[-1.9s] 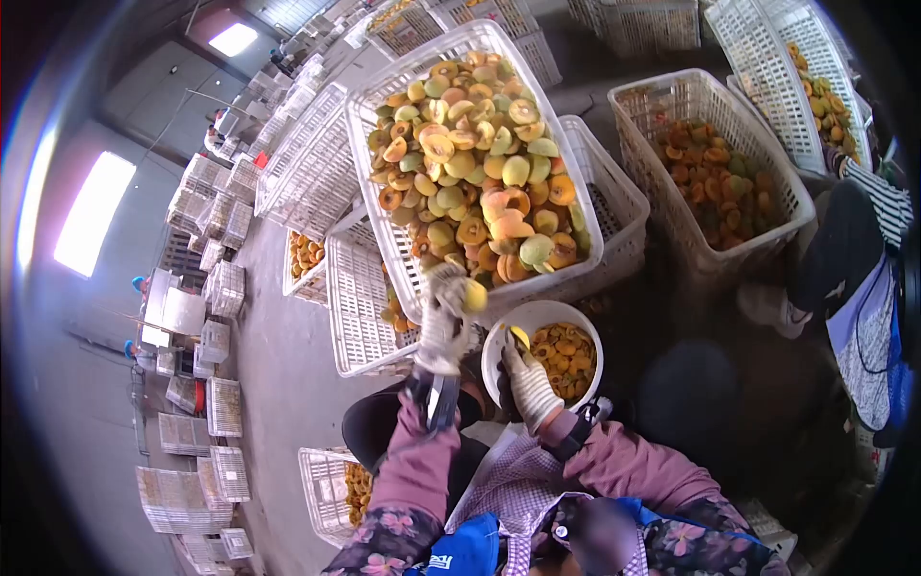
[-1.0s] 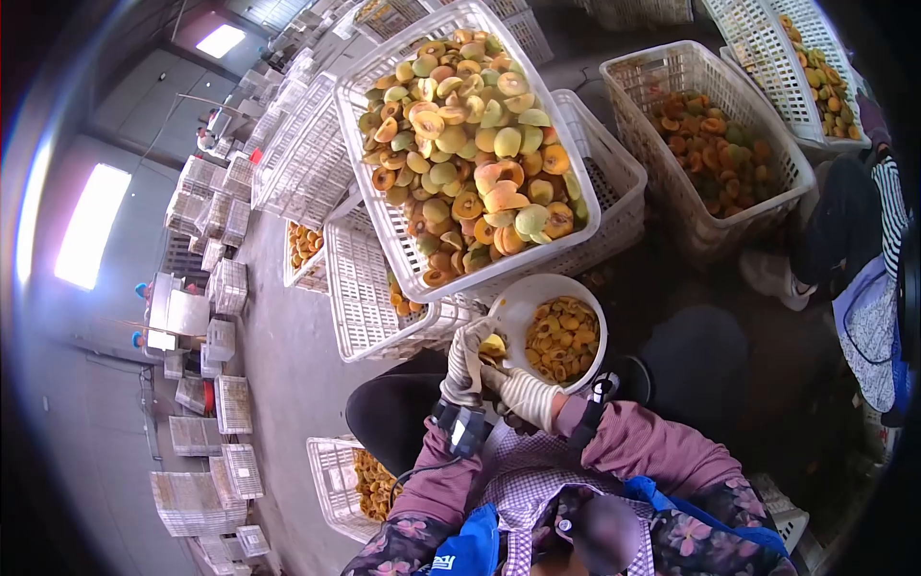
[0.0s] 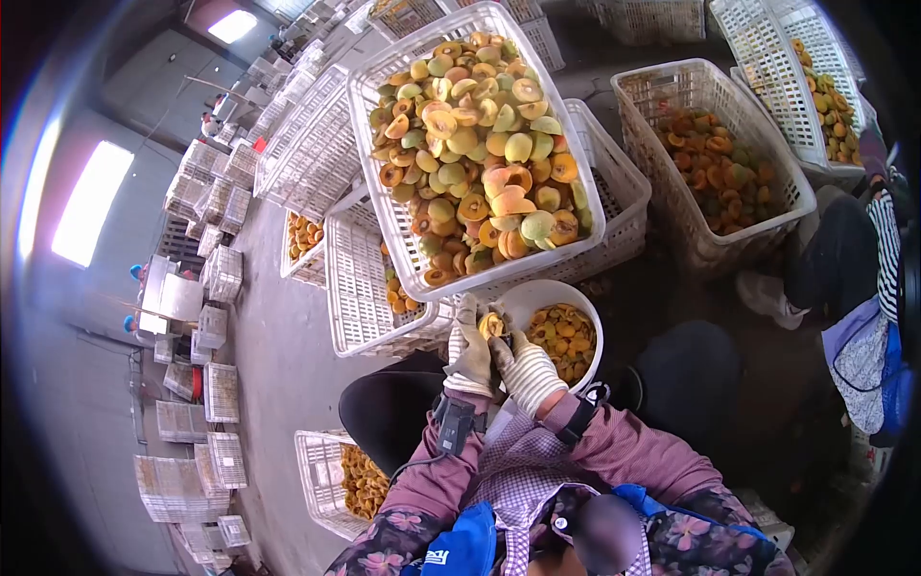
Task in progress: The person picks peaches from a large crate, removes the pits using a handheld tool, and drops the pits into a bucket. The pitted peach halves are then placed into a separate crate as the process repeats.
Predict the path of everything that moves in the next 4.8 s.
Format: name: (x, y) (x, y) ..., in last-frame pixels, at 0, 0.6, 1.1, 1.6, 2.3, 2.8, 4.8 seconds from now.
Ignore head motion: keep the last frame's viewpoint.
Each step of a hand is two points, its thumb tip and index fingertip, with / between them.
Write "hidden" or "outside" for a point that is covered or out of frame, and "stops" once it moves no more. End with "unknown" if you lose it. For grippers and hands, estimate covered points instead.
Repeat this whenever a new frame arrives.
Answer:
metal pitting knife: (505, 336) (492, 357) (497, 354) (505, 313) (496, 348) stops
peach half: (491, 325) (494, 339) (334, 262) hidden hidden hidden hidden
peach half: hidden hidden hidden (496, 297) (499, 329) (345, 263) hidden
left hand: (467, 297)/(481, 309) (473, 301)/(490, 325) (399, 254)/(403, 240) (472, 290)/(484, 283) (481, 309)/(492, 310) (461, 248)/(453, 234) (434, 248)/(437, 235)
right hand: (496, 342)/(505, 337) (486, 360)/(482, 370) (498, 351)/(494, 377) (498, 322)/(499, 322) (493, 349)/(489, 358) (497, 342)/(490, 369) (503, 340)/(495, 368)

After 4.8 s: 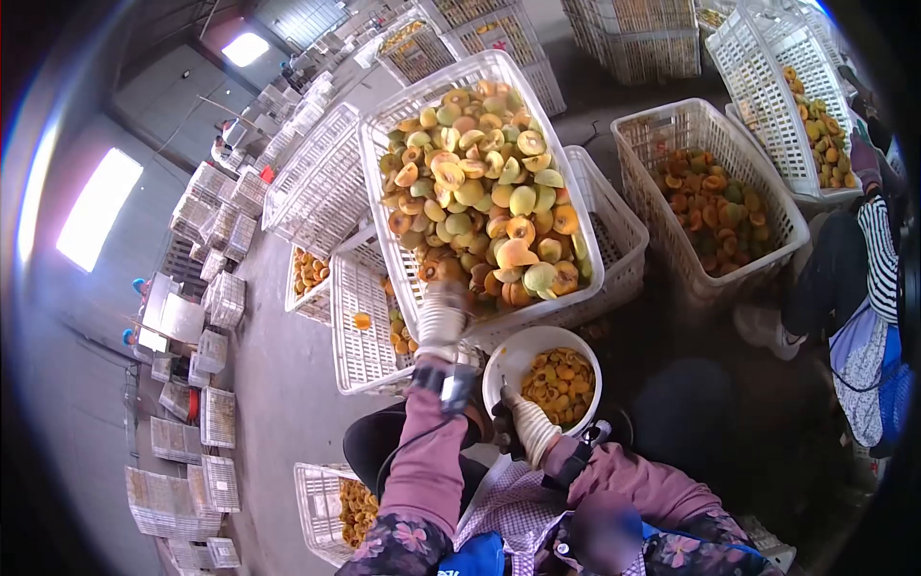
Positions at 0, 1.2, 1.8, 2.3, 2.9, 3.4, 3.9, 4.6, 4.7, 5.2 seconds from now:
metal pitting knife: (504, 389) (500, 392) (497, 405) (517, 376) (488, 349) (473, 386) (493, 382) (511, 344) (490, 340) (491, 380)
peach half: hidden hidden hidden (490, 243) (460, 347) (440, 371) hidden hidden hidden hidden
peach half: hidden hidden hidden hidden hidden hidden hidden (484, 301) (478, 327) (472, 363)
left hand: (441, 295)/(443, 283) (478, 364)/(489, 356) (464, 369)/(475, 364) (489, 258)/(487, 235) (436, 335)/(458, 329) (426, 353)/(440, 361) (476, 295)/(482, 273) (484, 300)/(486, 288) (461, 318)/(470, 313) (447, 329)/(468, 347)
right hand: (506, 385)/(497, 411) (489, 399)/(495, 402) (481, 403)/(479, 429) (516, 372)/(513, 400) (472, 368)/(488, 353) (459, 405)/(469, 394) (497, 377)/(500, 405) (507, 351)/(503, 363) (487, 348)/(496, 345) (481, 388)/(487, 384)

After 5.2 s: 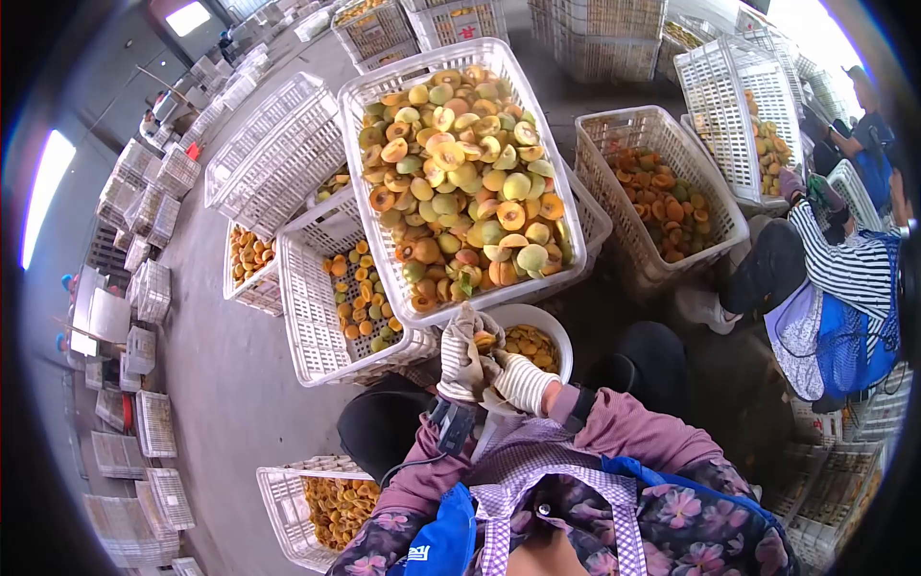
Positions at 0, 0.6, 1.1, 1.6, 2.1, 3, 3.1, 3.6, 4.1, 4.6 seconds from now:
metal pitting knife: (489, 357) (500, 352) (490, 338) (501, 343) (507, 347) (519, 356) (519, 354) (524, 348) (515, 352) (507, 348)
peach half: hidden hidden (481, 322) (491, 328) (519, 340) (509, 338) (508, 339) (509, 339) (494, 334) (489, 340)
left hand: (459, 309)/(479, 326) (436, 256)/(434, 239) (466, 324)/(471, 305) (476, 322)/(474, 309) (494, 323)/(491, 306) (502, 344)/(500, 322) (507, 345)/(508, 324) (506, 343)/(510, 324) (475, 335)/(486, 317) (470, 328)/(486, 324)
right hand: (483, 365)/(483, 361) (505, 351)/(514, 374) (482, 340)/(476, 341) (507, 357)/(492, 341) (519, 369)/(517, 354) (528, 372)/(510, 352) (527, 371)/(509, 350) (519, 359)/(517, 349) (513, 369)/(505, 352) (500, 359)/(506, 351)

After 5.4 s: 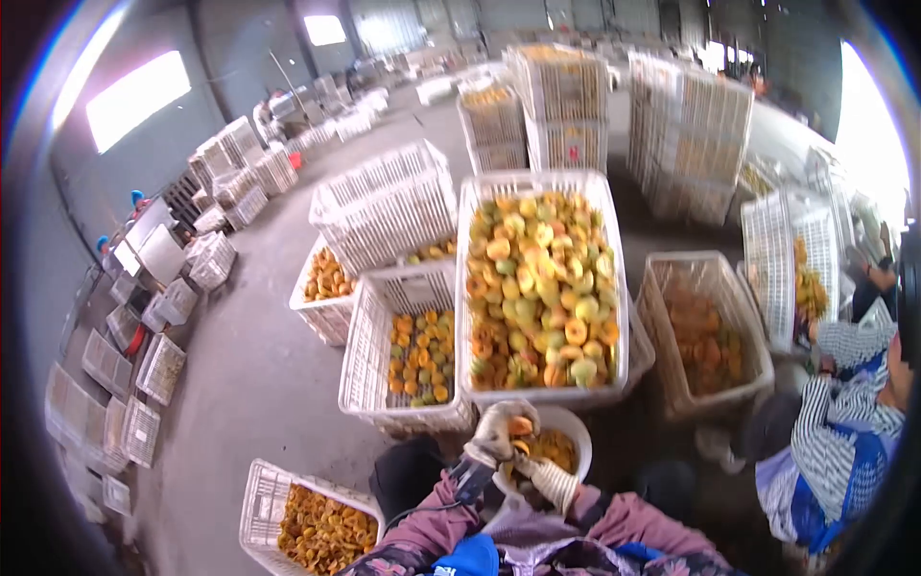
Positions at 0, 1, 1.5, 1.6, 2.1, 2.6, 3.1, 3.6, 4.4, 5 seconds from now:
metal pitting knife: (518, 454) (541, 449) (553, 447) (557, 443) (548, 428) (527, 449) (523, 453) (526, 459) (534, 441) (537, 441)
peach half: hidden hidden hidden (519, 355) (535, 419) (524, 432) (523, 437) hidden hidden hidden
left hand: (526, 419)/(531, 415) (493, 321)/(503, 311) (453, 240)/(465, 237) (504, 335)/(517, 335) (520, 393)/(532, 407) (517, 400)/(521, 420) (509, 405)/(523, 418) (501, 373)/(504, 359) (519, 416)/(532, 412) (524, 429)/(531, 412)
right hand: (515, 467)/(510, 472) (543, 458)/(538, 471) (550, 453)/(548, 467) (551, 444)/(543, 448) (539, 440)/(545, 437) (520, 450)/(517, 457) (518, 455)/(526, 456) (533, 458)/(525, 480) (527, 445)/(522, 442) (532, 449)/(527, 447)

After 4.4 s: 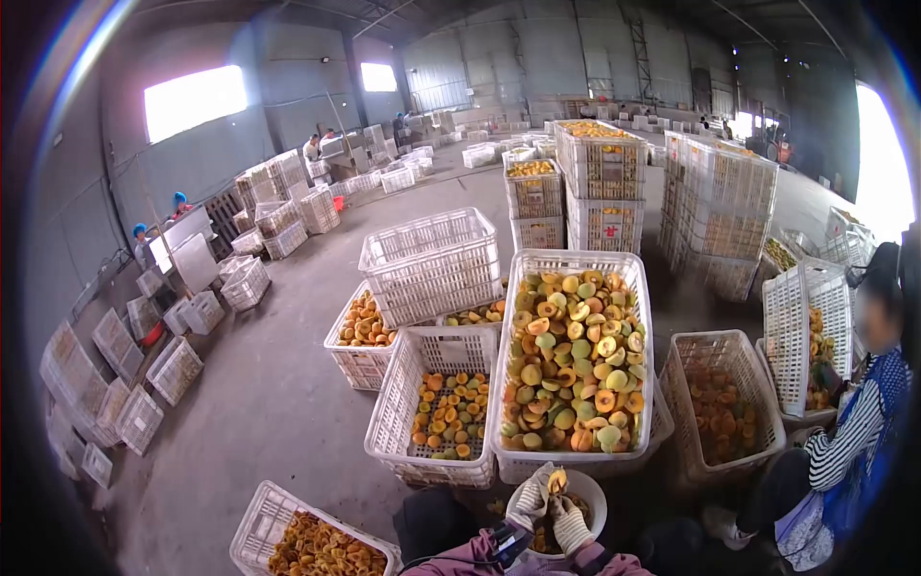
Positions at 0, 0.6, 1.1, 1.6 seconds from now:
metal pitting knife: (557, 497) (559, 498) (606, 383) (565, 477)
left hand: (544, 474)/(557, 471) (547, 487)/(555, 472) (532, 463)/(547, 467) (532, 459)/(550, 462)
right hand: (551, 500)/(545, 498) (554, 504)/(549, 503) (614, 368)/(605, 376) (576, 480)/(575, 477)

